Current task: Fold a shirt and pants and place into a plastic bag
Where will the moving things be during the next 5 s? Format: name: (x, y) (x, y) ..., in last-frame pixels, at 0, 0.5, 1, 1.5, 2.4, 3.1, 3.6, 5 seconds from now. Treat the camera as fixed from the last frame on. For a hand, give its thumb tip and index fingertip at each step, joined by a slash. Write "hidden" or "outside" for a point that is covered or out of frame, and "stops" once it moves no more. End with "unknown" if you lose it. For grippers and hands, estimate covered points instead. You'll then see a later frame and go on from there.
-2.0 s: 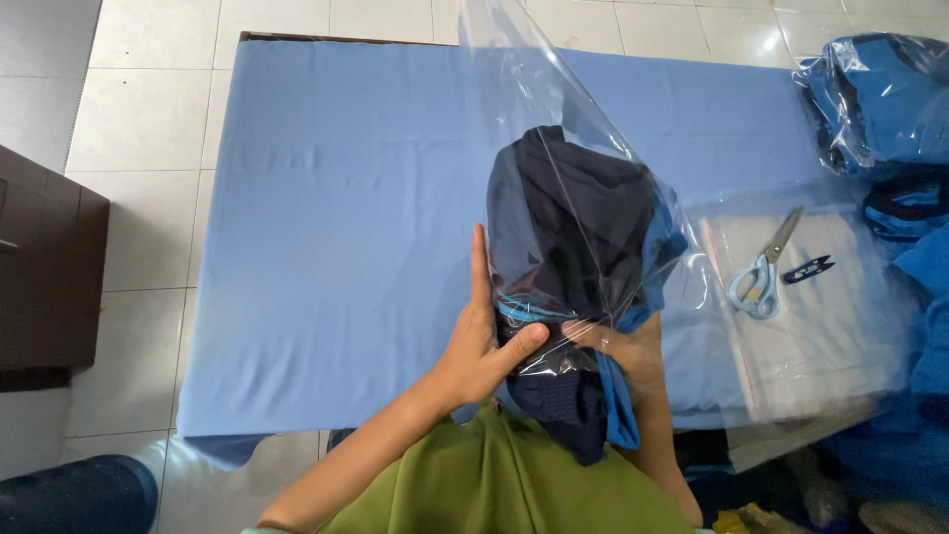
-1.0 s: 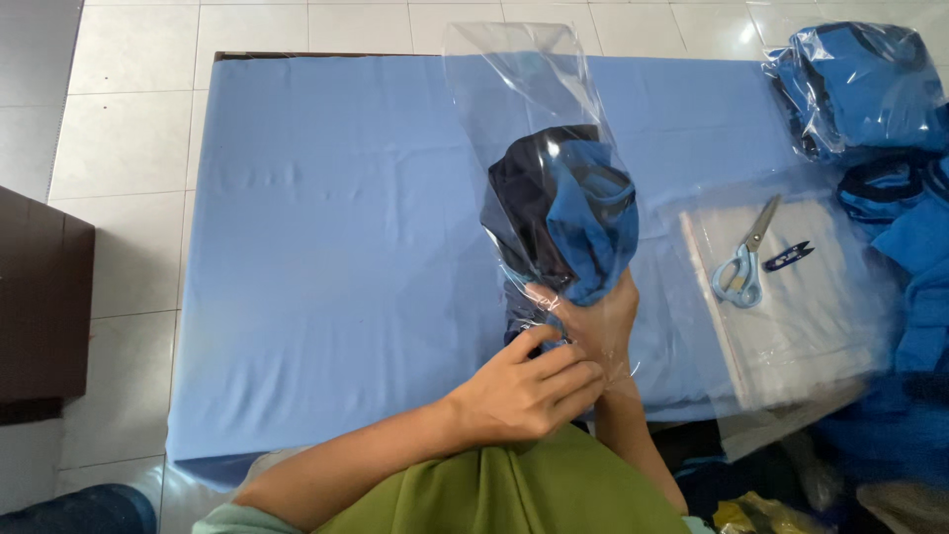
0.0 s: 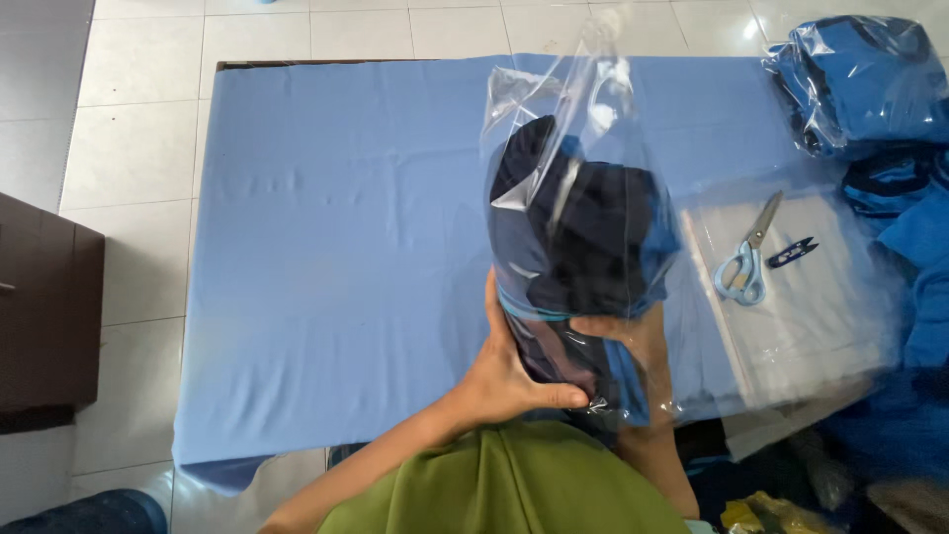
folded blue shirt and navy pants: (578, 267) (554, 271) (537, 268) (537, 266) (521, 267) (523, 276) (526, 273) (534, 262)
clear plastic bag: (575, 230) (562, 276) (537, 268) (541, 269) (521, 267) (523, 276) (529, 273) (537, 265)
left hand: (603, 415)/(494, 263) (571, 411)/(568, 346) (479, 322)/(474, 306) (518, 325)/(474, 300) (508, 294)/(471, 301) (486, 297)/(461, 314) (507, 318)/(461, 317) (512, 331)/(464, 294)
right hand: (589, 319)/(587, 277) (532, 315)/(570, 245) (502, 312)/(559, 211) (583, 259)/(578, 221) (483, 289)/(456, 264) (459, 304)/(438, 272) (469, 300)/(447, 268) (545, 184)/(545, 180)

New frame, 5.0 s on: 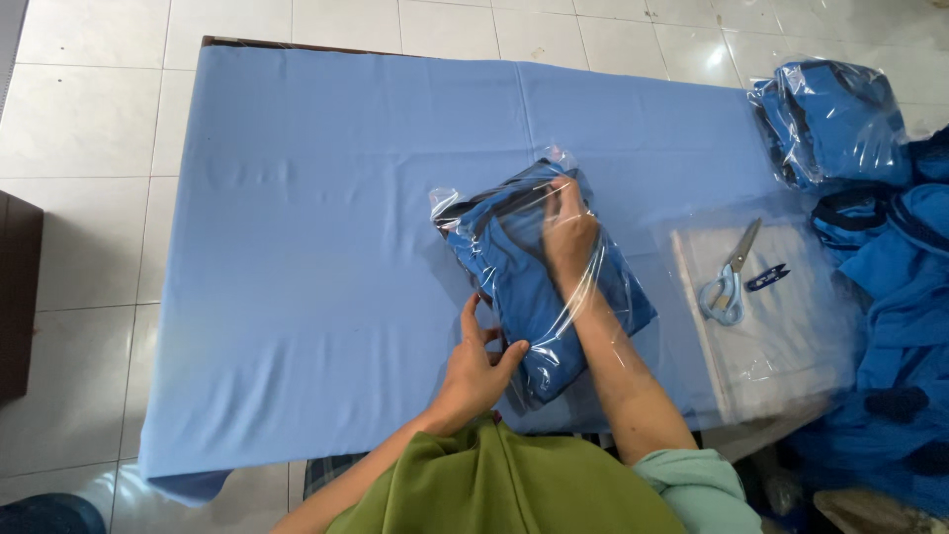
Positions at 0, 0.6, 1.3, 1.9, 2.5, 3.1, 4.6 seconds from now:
folded blue shirt and navy pants: (540, 279) (544, 294) (534, 300) (535, 300) (533, 298) (538, 298) (552, 269)
clear plastic bag: (543, 282) (547, 297) (537, 304) (539, 303) (536, 302) (541, 304) (557, 284)
left hand: (521, 351)/(469, 308) (535, 364)/(482, 324) (514, 350)/(476, 334) (525, 360)/(485, 334) (527, 362)/(485, 337) (529, 359)/(484, 338) (540, 362)/(503, 325)
right hand: (551, 200)/(551, 196) (506, 275)/(534, 247) (492, 282)/(468, 262) (482, 277)/(483, 272) (468, 307)/(464, 302) (499, 321)/(480, 265) (532, 370)/(534, 293)

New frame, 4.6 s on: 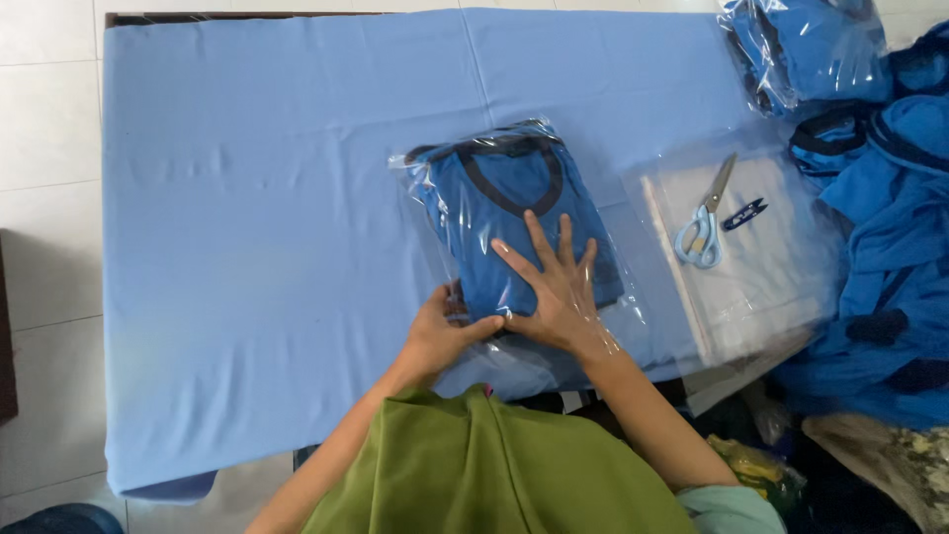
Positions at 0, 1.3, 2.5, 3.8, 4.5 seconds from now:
folded blue shirt and navy pants: (512, 234) (539, 162) (450, 183) (448, 197) (450, 198)
clear plastic bag: (519, 249) (542, 168) (453, 193) stops
left hand: (506, 333)/(469, 298) (631, 337)/(636, 239) (364, 319)/(391, 305) (361, 323)/(359, 326) (359, 291)/(361, 305)
right hand: (503, 340)/(495, 262) (552, 290)/(533, 255) (546, 288)/(544, 292) (556, 305)/(560, 312) (542, 276)/(548, 284)

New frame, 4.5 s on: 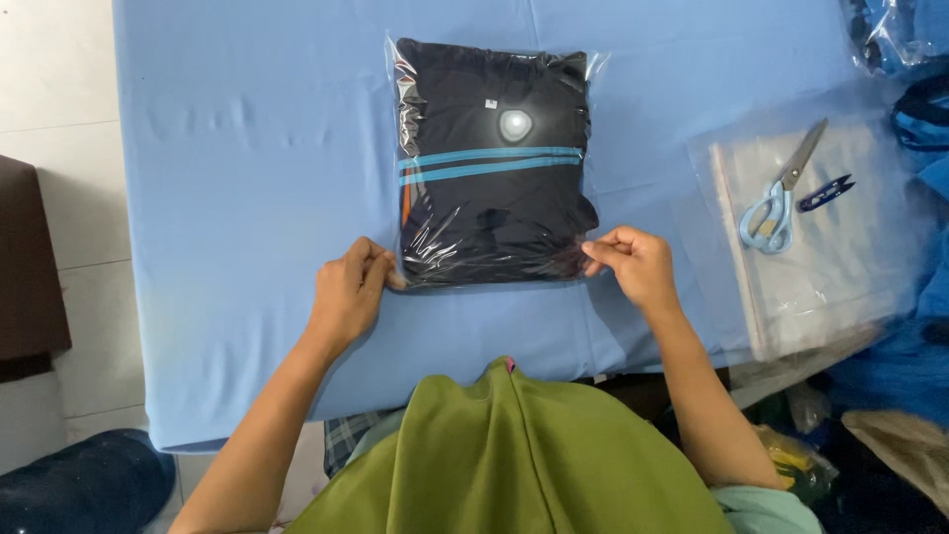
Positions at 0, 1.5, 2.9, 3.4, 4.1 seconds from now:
folded blue shirt and navy pants: (494, 163) (504, 144) (547, 278) (527, 268) (542, 194)
clear plastic bag: (494, 163) (504, 144) (543, 278) (527, 268) (542, 194)
left hand: (389, 263)/(392, 277) (505, 238)/(479, 179) (192, 332)/(166, 292) (506, 241)/(449, 188) (511, 218)/(462, 165)
right hand: (589, 253)/(594, 262) (563, 206)/(596, 157) (458, 318)/(441, 269) (546, 208)/(591, 158) (540, 182)/(564, 130)

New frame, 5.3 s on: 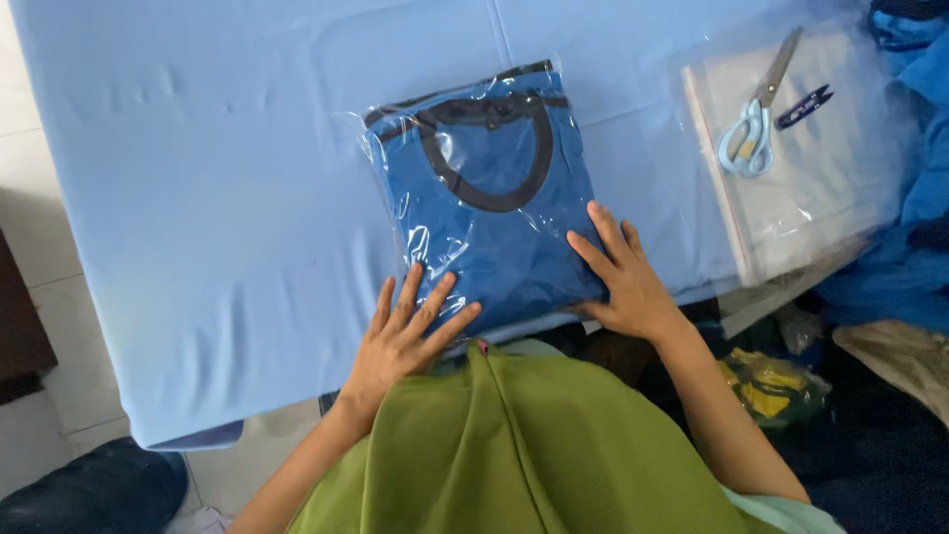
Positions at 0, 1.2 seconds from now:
folded blue shirt and navy pants: (486, 205) (491, 60)
clear plastic bag: (483, 205) (490, 64)
left hand: (461, 348)/(488, 316) (318, 299)/(275, 254)
right hand: (561, 323)/(565, 240) (525, 185)/(482, 140)

